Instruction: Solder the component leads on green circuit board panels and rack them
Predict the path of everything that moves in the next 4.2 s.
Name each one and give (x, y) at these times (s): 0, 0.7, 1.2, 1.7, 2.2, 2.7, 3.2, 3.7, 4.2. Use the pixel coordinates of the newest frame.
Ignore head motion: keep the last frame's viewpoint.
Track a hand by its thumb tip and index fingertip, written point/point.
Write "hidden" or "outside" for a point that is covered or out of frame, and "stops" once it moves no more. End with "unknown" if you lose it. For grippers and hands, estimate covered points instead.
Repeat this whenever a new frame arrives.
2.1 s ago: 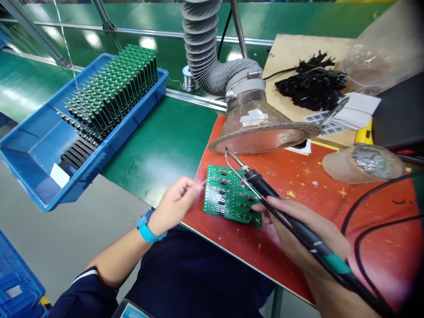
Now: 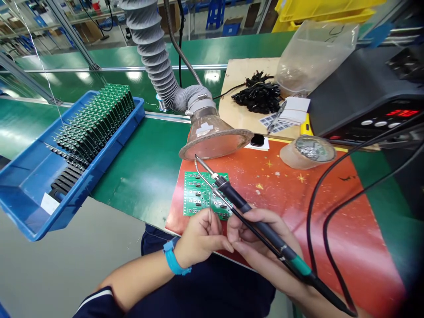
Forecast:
black and green soldering iron: (262, 228) (263, 224) (266, 207) (248, 207) (245, 205) (245, 205) (248, 207) stops
thin solder wire: (222, 231) (226, 225) (153, 193) (150, 199) (152, 197) (154, 196) stops
left hand: (241, 246)/(210, 233) (221, 232)/(229, 244) (142, 207)/(146, 205) (141, 205)/(145, 203) (143, 202)/(147, 200) (145, 200)/(149, 198) stops
right hand: (235, 239)/(245, 218) (234, 224)/(240, 217) (241, 205)/(248, 194) (227, 202)/(222, 194) (225, 202)/(218, 194) (225, 202)/(219, 194) (226, 203)/(220, 197) (228, 206)/(222, 202) (227, 204)/(222, 201)

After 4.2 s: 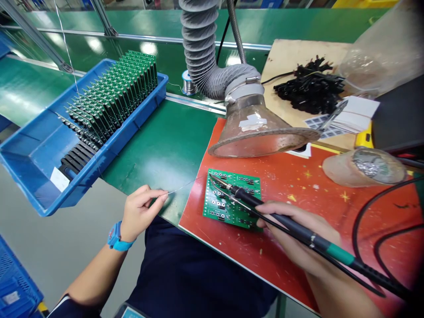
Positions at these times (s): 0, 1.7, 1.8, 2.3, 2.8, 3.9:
black and green soldering iron: (293, 228) (299, 246) (298, 246) (301, 252) (305, 261) (304, 268)
thin solder wire: (174, 192) (182, 198) (181, 198) (184, 205) (186, 211) (190, 218)
left hand: (163, 194)/(168, 194) (170, 201)/(174, 200) (171, 201)/(175, 200) (173, 206)/(176, 204) (176, 211)/(179, 210) (181, 218)/(184, 215)
right hand: (263, 215)/(256, 211) (273, 233)/(265, 233) (273, 239)/(266, 241) (275, 239)/(269, 248) (282, 251)/(270, 255) (290, 267)/(272, 271)

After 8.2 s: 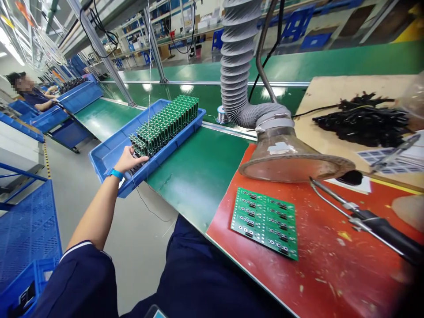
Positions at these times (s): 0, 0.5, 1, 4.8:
thin solder wire: (134, 181) (238, 200) (289, 217) (296, 255)
left hand: (146, 156)/(131, 152) (228, 202)/(233, 202) (280, 219)/(278, 220) (298, 259)/(289, 252)

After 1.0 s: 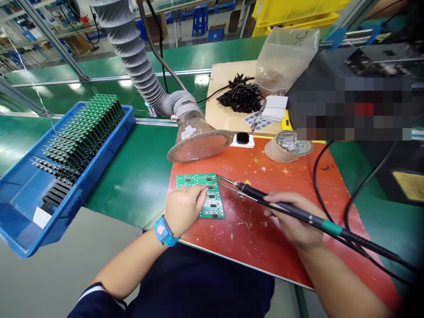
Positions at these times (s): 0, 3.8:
black and green soldering iron: (295, 212) (307, 247)
thin solder wire: (211, 185) (219, 214)
left hand: (205, 190)/(206, 191) (219, 217)/(217, 212)
right hand: (266, 203)/(263, 198) (292, 243)/(286, 245)

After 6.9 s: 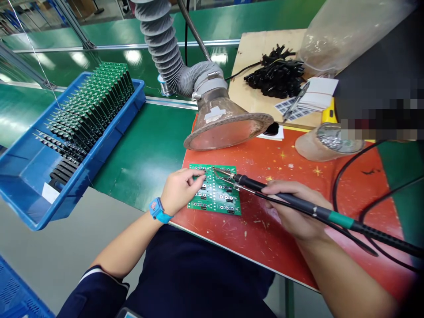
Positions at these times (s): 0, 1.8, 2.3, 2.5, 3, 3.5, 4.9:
black and green soldering iron: (298, 203) hidden (297, 231) (299, 234) (305, 242) (307, 249) (311, 246)
thin solder wire: (207, 173) (204, 189) (206, 186) (208, 188) (210, 193) (211, 200) (206, 200)
left hand: (204, 176)/(205, 175) (201, 193)/(200, 193) (203, 189)/(202, 189) (204, 191)/(205, 190) (207, 198)/(207, 194) (210, 206)/(209, 199) (202, 206)/(206, 201)

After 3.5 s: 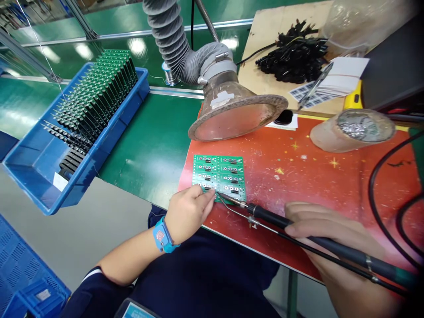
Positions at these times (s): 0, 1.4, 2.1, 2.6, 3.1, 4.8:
black and green soldering iron: (318, 240) (323, 237) (316, 239) (328, 238) stops
thin solder wire: (215, 191) (210, 191) (203, 188) (207, 199) (209, 202) (209, 205)
left hand: (215, 196)/(213, 190) (206, 197)/(211, 191) (196, 192)/(199, 190) (199, 204)/(203, 197) (202, 208)/(205, 203) (201, 213)/(203, 209)
right hand: (297, 229)/(289, 236) (300, 226)/(291, 229) (293, 233)/(285, 236) (302, 224)/(290, 227) (306, 230)/(292, 232) (314, 226)/(300, 234)

